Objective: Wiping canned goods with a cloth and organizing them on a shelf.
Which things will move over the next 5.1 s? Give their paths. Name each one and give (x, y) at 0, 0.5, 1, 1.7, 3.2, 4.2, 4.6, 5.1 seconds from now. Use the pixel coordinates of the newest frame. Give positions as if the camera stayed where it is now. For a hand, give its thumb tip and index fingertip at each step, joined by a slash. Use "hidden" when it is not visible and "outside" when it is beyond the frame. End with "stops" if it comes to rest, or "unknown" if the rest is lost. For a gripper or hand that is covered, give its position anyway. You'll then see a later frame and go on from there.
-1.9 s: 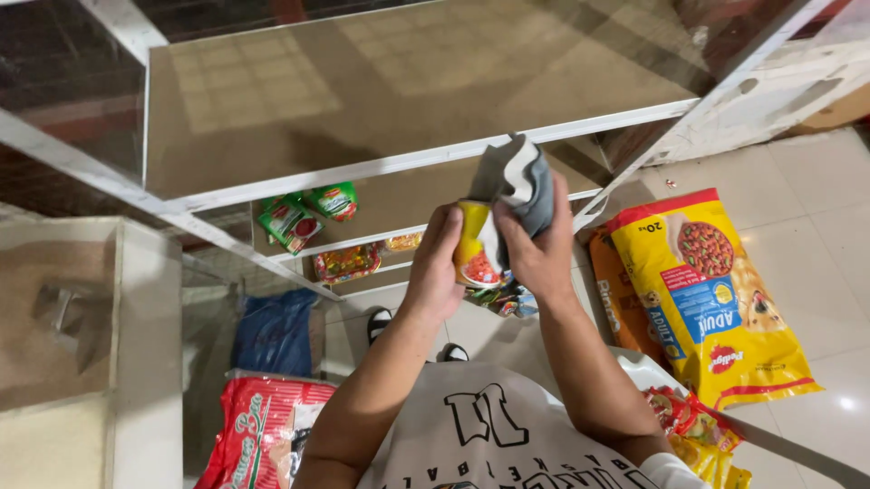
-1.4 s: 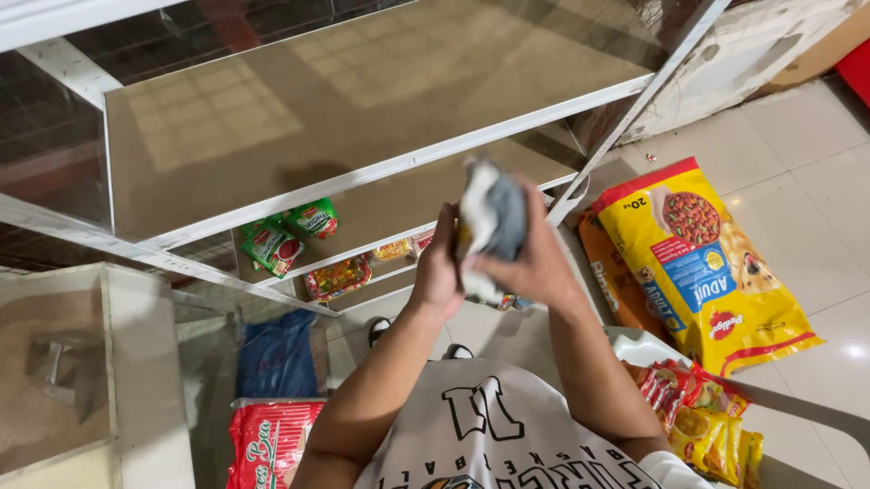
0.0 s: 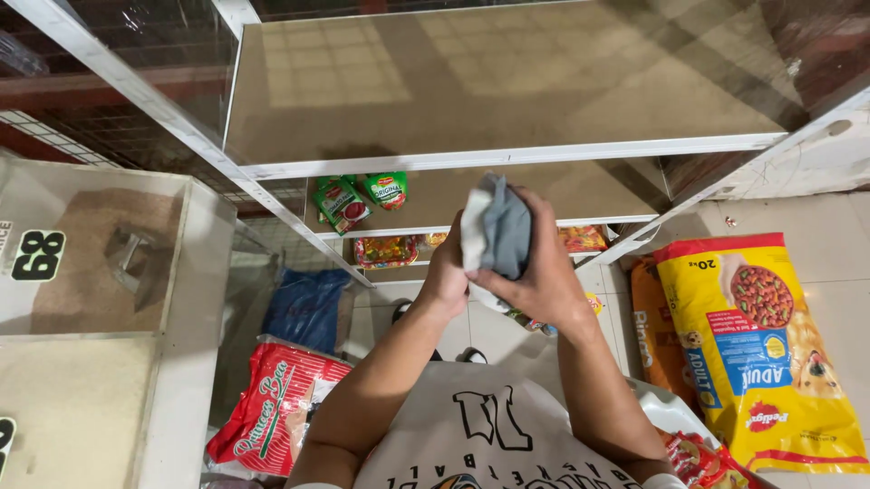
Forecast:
grey and white cloth: (498, 228) (523, 215) (498, 237) (515, 233) (570, 226) (536, 219) (575, 227) (531, 231)
yellow Argentina can: hidden (484, 253) hidden hidden (530, 243) (507, 238) (521, 237) (504, 230)
left hand: (468, 216)/(495, 211) (475, 217)/(486, 212) (466, 206)/(504, 215) (493, 226)/(504, 220) (517, 219)/(536, 209) (501, 210)/(525, 205) (516, 213)/(536, 219) (500, 203)/(540, 210)
right hand: (484, 251)/(527, 185) (495, 246)/(527, 190) (486, 258)/(525, 187) (495, 267)/(538, 190) (529, 255)/(571, 199) (509, 252)/(552, 189) (558, 280)/(562, 217) (507, 257)/(562, 190)

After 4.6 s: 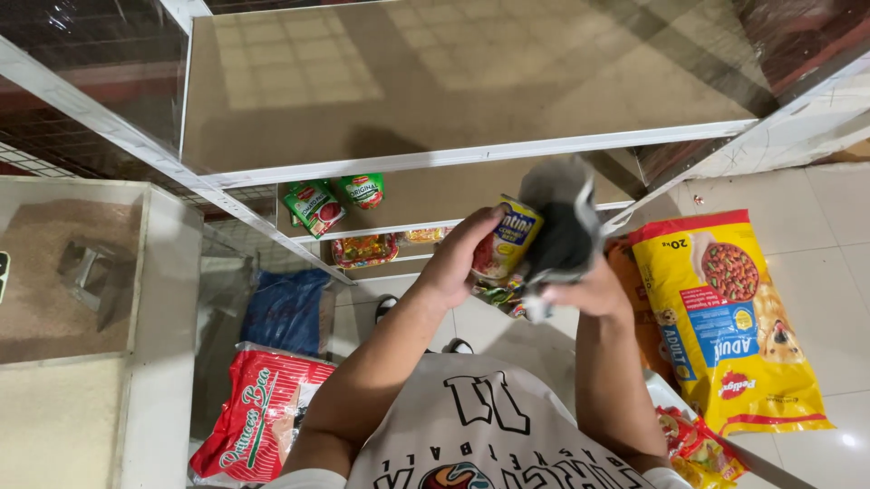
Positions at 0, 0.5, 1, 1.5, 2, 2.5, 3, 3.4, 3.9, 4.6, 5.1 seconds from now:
grey and white cloth: (560, 228) (517, 237) (550, 211) (514, 238) (529, 223) (508, 242) (539, 226) (566, 216) (541, 248) (563, 223) (588, 258)
yellow Argentina can: (506, 240) (488, 234) (498, 252) (482, 247) (488, 254) (488, 254) (488, 253) (511, 254) (511, 259) (510, 267) (543, 254)
left hand: (500, 217)/(520, 222) (483, 206)/(523, 211) (479, 214)/(513, 216) (473, 219)/(504, 223) (473, 222)/(503, 221) (474, 225)/(495, 218) (477, 213)/(502, 212) (497, 228)/(516, 217) (497, 216)/(534, 226) (502, 221)/(536, 220) (568, 307)/(570, 225)
right hand: (546, 284)/(546, 218) (494, 264)/(546, 193) (508, 243)/(542, 198) (494, 263)/(530, 199) (498, 256)/(524, 204) (485, 265)/(533, 199) (499, 253)/(546, 202) (523, 248)/(569, 198) (527, 261)/(585, 198) (527, 253)/(564, 198) (565, 284)/(592, 222)

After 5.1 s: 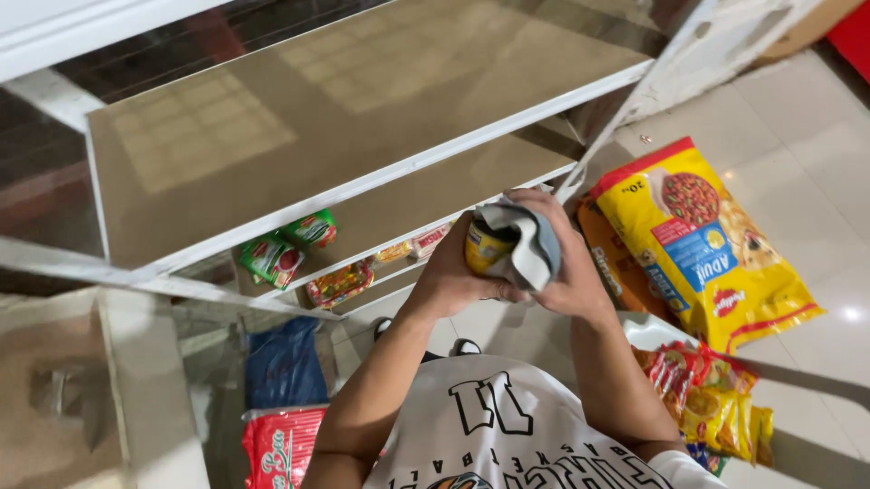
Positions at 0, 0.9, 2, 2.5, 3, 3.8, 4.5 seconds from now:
grey and white cloth: (525, 242) (585, 308) (500, 286) (482, 284) (478, 300) (465, 287) (444, 306)
yellow Argentina can: (485, 249) (525, 265) (449, 270) (425, 268) (429, 262) (431, 271) (417, 299)
left hand: (522, 293)/(503, 213) (545, 302)/(547, 233) (488, 293)/(461, 230) (461, 291)/(435, 233) (463, 272)/(440, 224) (473, 286)/(444, 234) (454, 315)/(425, 266)
right hand: (511, 272)/(519, 206) (543, 312)/(573, 261) (464, 298)/(482, 241) (450, 306)/(465, 250) (453, 319)/(461, 267) (440, 298)/(458, 248) (420, 325)/(431, 276)

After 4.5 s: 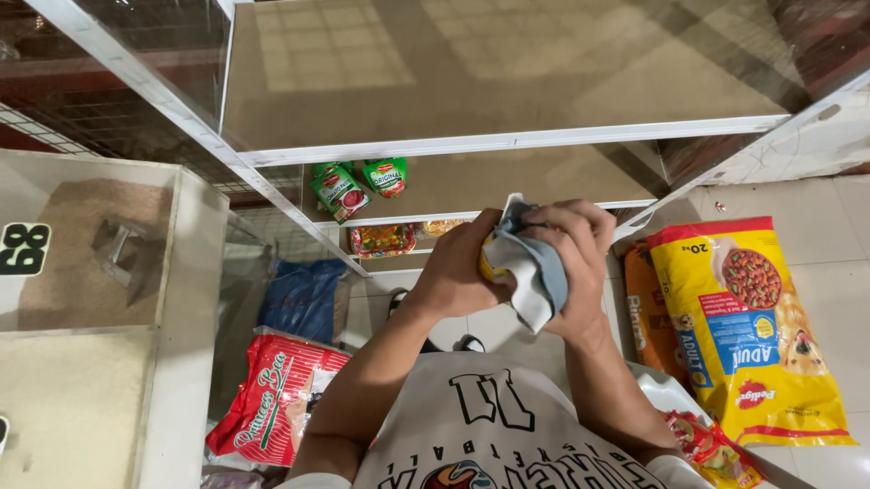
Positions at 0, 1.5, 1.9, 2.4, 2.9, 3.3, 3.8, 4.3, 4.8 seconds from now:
grey and white cloth: (527, 269) (530, 312) (527, 300) (589, 291) (561, 321) (585, 323) (604, 290) (527, 290) (542, 284)
yellow Argentina can: (491, 261) (479, 268) (483, 276) (495, 254) (500, 250) (513, 248) (508, 231) (510, 191) (521, 182)
left hand: (520, 288)/(510, 232) (510, 291)/(494, 231) (521, 289)/(502, 239) (518, 272)/(495, 220) (521, 265)/(506, 216) (527, 267)/(519, 217) (524, 260)/(516, 207) (498, 178)/(530, 187) (504, 160)/(533, 177)
right hand: (497, 280)/(526, 237) (502, 303)/(506, 273) (504, 298)/(510, 257) (596, 328)/(545, 253) (518, 289)/(526, 277) (557, 322)/(538, 273) (628, 328)/(591, 252) (536, 284)/(561, 242) (533, 273)/(551, 249)

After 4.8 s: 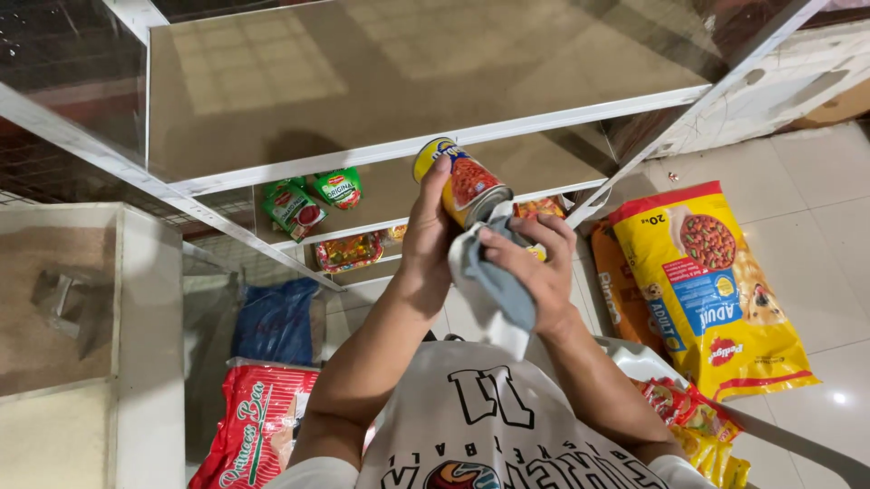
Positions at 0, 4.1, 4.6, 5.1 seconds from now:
grey and white cloth: (495, 278) hidden (518, 351) outside
yellow Argentina can: (461, 179) outside outside hidden
left hand: (440, 159)/(473, 173) outside (499, 231)/(533, 187) (542, 378)/(566, 373)

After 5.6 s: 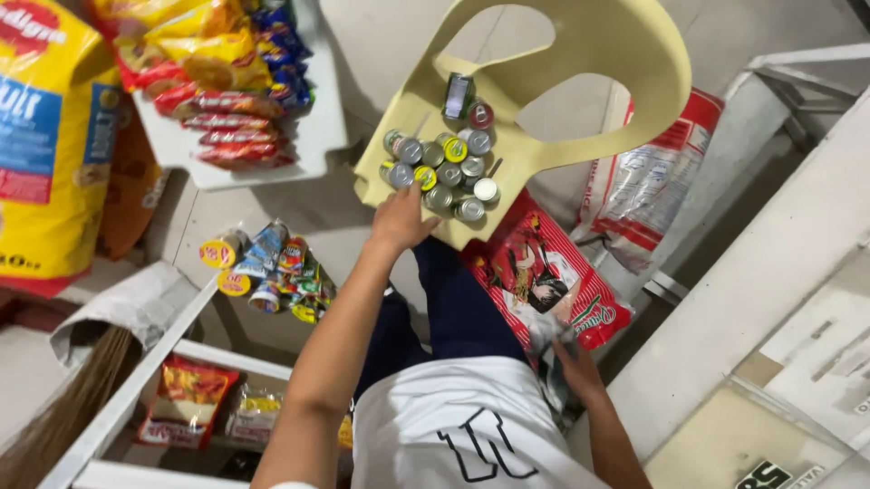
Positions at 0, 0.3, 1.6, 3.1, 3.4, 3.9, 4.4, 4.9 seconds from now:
grey and white cloth: (551, 356) (555, 411) (499, 203) outside outside outside outside outside
green-label can: (477, 115) (477, 115) (194, 396) outside outside outside outside outside
left hand: (439, 219)/(417, 180) (499, 149)/(481, 114) (123, 435)/(155, 356) outside outside outside outside outside
right hand: (557, 340)/(556, 341) (556, 416)/(554, 435) (498, 197)/(502, 182) outside outside outside outside outside

